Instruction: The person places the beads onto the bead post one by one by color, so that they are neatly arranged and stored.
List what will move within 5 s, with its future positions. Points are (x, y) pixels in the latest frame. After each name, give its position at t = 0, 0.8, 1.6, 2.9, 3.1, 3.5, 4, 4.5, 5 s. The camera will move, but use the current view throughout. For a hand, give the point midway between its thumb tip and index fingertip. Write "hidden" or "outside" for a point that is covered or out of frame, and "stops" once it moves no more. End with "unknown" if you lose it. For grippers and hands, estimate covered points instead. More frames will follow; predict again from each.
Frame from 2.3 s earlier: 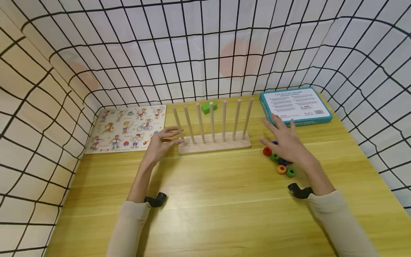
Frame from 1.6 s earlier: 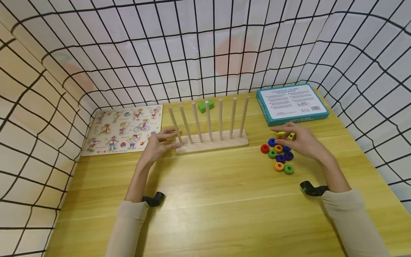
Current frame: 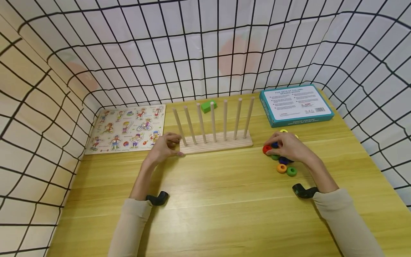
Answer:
red wooden bead: (267, 148) (247, 134) (189, 104) (182, 113) (182, 113) (189, 146) stops
right hand: (267, 149) (248, 134) (190, 106) (181, 115) (181, 115) (182, 113) (198, 106) (259, 114) (282, 126)

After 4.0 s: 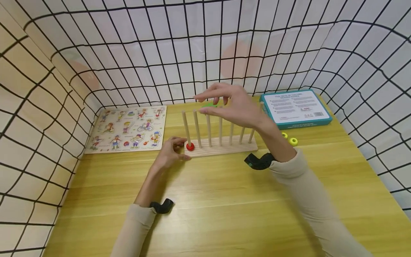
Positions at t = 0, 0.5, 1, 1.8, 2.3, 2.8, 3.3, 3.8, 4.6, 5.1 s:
red wooden bead: (284, 145) (284, 145) (284, 145) (284, 145) (284, 145) (283, 144) (283, 137) (281, 118) (220, 103) (187, 106)
right hand: (202, 106) (261, 115) (283, 128) (287, 143) (286, 144) (284, 144) (284, 137) (285, 118) (223, 102) (189, 106)

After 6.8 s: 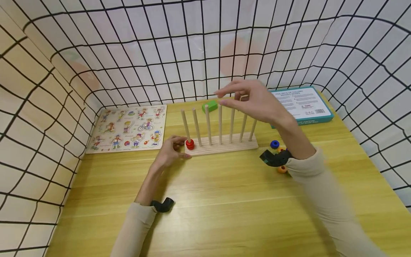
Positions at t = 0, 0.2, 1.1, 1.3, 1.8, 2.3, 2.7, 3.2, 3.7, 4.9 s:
yellow wooden bead: (294, 140) (294, 140) (294, 140) (294, 140) (294, 140) (293, 140) (293, 129) (280, 107) (252, 90) (194, 108)
right hand: (221, 100) (250, 101) (297, 128) (297, 134) (294, 139) (294, 139) (297, 128) (285, 108) (254, 91) (195, 111)

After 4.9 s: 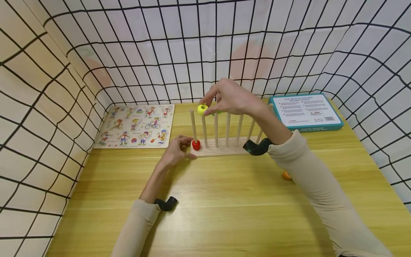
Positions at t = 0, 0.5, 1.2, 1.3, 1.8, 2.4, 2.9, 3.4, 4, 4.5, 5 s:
yellow wooden bead: (202, 109) (207, 146) stops
yellow wooden bead: (292, 140) (292, 140) (292, 140) (292, 140) (292, 140) (292, 140) (290, 142) (290, 141) (289, 130) (273, 119) (219, 108)
right hand: (204, 111) (205, 107) (272, 110) (280, 116) (294, 134) (294, 139) (289, 142) (291, 140) (292, 130) (277, 120) (222, 110)

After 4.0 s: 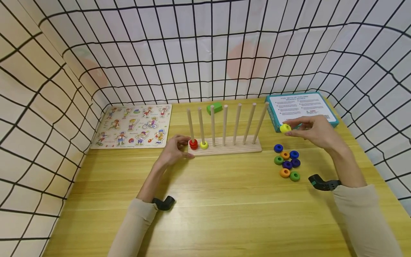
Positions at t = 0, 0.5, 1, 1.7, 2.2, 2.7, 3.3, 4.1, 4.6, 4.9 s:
yellow wooden bead: (285, 128) (269, 117) (216, 107) (199, 107) (199, 109) (203, 142) stops
right hand: (288, 128) (273, 119) (218, 109) (200, 108) (200, 111) (210, 106) (276, 119) (299, 149) (299, 152) (298, 153)

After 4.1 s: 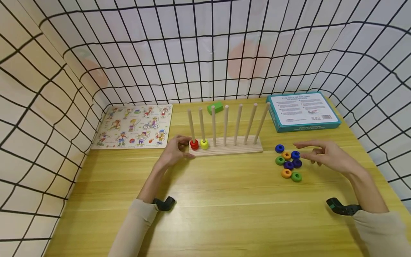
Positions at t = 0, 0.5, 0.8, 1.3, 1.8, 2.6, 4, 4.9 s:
blue wooden bead: (295, 155) (295, 155) (295, 155) (296, 155) (296, 155) (285, 137) (212, 106) (215, 145)
right hand: (301, 150) (300, 153) (299, 153) (299, 155) (298, 155) (289, 138) (213, 107) (230, 104)

